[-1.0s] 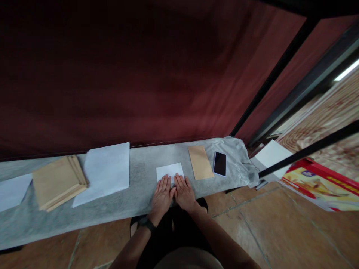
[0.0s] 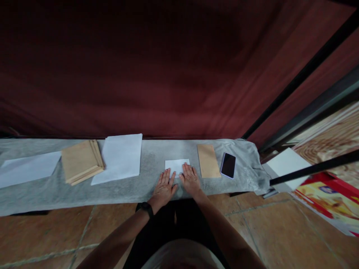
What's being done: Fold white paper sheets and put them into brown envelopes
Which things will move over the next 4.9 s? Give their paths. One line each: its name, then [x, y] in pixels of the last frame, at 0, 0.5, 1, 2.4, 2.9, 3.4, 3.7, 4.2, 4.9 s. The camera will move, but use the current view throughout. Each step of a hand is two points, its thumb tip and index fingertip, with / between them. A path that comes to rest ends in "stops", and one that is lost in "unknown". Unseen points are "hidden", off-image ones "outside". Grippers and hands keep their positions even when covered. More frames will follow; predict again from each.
left hand: [175, 186]/[175, 174] [179, 176]/[178, 165] [178, 176]/[178, 165] [171, 178]/[174, 171] [168, 166]/[168, 168] unknown
right hand: [181, 176]/[182, 166] [183, 176]/[183, 167] [178, 170]/[179, 162] [183, 177]/[185, 167] [189, 170]/[187, 167] [190, 165]/[188, 161] [187, 169]/[186, 161] [180, 180]/[182, 170] [184, 178]/[184, 170]

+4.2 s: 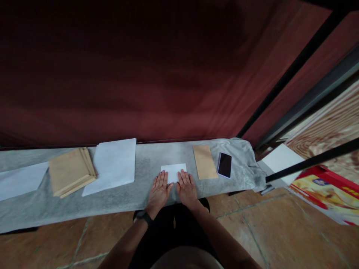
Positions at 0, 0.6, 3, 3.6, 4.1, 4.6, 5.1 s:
brown envelope: [68, 170] [68, 170] [99, 178] [120, 173] [123, 167] [118, 171] [118, 171]
left hand: [171, 186]/[167, 174] [174, 186]/[174, 175] [120, 185]/[116, 184] [145, 175]/[142, 174] [144, 172]/[141, 171] unknown

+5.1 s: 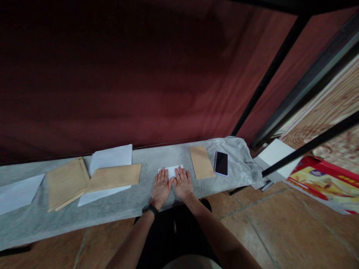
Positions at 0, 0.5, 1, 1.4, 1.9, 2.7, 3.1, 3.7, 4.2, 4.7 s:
folded white paper sheet: [171, 173] [171, 173] [173, 179] [172, 182] [173, 177] [172, 179] [170, 180] [168, 180] stops
brown envelope: [114, 177] [114, 177] [114, 177] [114, 177] [114, 177] [114, 177] [114, 177] [114, 177] [114, 179] [131, 179]
left hand: [171, 180]/[168, 172] [170, 180]/[166, 171] [171, 182]/[166, 173] [169, 192]/[165, 181] [175, 180]/[173, 171] [163, 170]/[168, 169] [166, 185]/[171, 180] [166, 188]/[169, 180] [146, 181]/[142, 174] [152, 187]/[154, 184]
right hand: [174, 180]/[176, 170] [176, 180]/[176, 171] [178, 184]/[182, 174] [178, 184]/[182, 174] [179, 185]/[182, 174] [180, 185]/[183, 174] [191, 181]/[189, 171] [177, 185]/[176, 179] [175, 183]/[176, 173] [175, 182]/[175, 174]

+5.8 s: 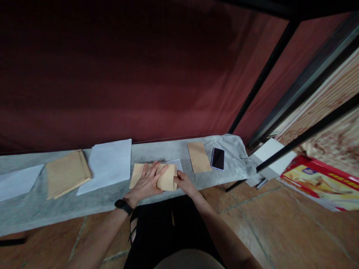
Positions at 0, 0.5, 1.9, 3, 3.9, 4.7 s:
folded white paper sheet: [175, 164] [175, 164] [175, 164] [183, 161] [181, 172] [181, 170]
brown envelope: [154, 177] [157, 177] [158, 180] [142, 182] [148, 180] [156, 178]
left hand: [161, 189]/[166, 167] [162, 189]/[167, 168] [162, 192]/[164, 170] [148, 192]/[144, 170] [153, 191]/[151, 168] [159, 189]/[162, 167]

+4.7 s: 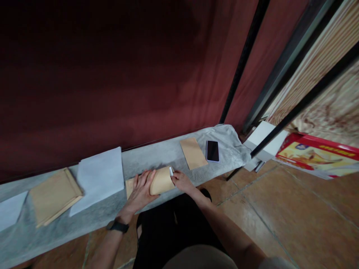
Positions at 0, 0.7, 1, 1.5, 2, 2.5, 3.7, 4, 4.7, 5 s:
folded white paper sheet: [171, 172] [174, 170] [175, 169] [178, 167] hidden hidden hidden hidden hidden hidden
brown envelope: [150, 183] [154, 180] [154, 179] [156, 173] [155, 170] [159, 161] [161, 165] stops
left hand: [156, 193]/[154, 171] [159, 191]/[157, 169] [159, 190]/[157, 168] [159, 186]/[150, 168] [169, 184]/[165, 186] [161, 177]/[159, 178] [166, 157]/[167, 150] [167, 162]/[169, 154] [167, 181]/[171, 173] [161, 182]/[165, 177]
right hand: [171, 177]/[168, 182] [174, 175]/[170, 173] [173, 175]/[172, 170] [173, 173]/[173, 173] [171, 174]/[172, 174] [170, 171]/[171, 172] [172, 182]/[167, 178] [171, 181]/[167, 178] [173, 179]/[168, 177] [173, 177]/[170, 177]

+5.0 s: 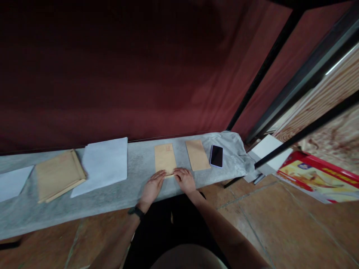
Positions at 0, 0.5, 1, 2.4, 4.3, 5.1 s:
left hand: [164, 179]/[168, 174] [162, 178]/[167, 173] [167, 188]/[168, 177] [171, 178]/[172, 170] [162, 174]/[161, 167] [172, 174]/[168, 177]
right hand: [176, 176]/[173, 174] [169, 186]/[167, 177] [168, 186]/[168, 175] [171, 186]/[170, 177] [169, 184]/[169, 175] [171, 171]/[171, 177]

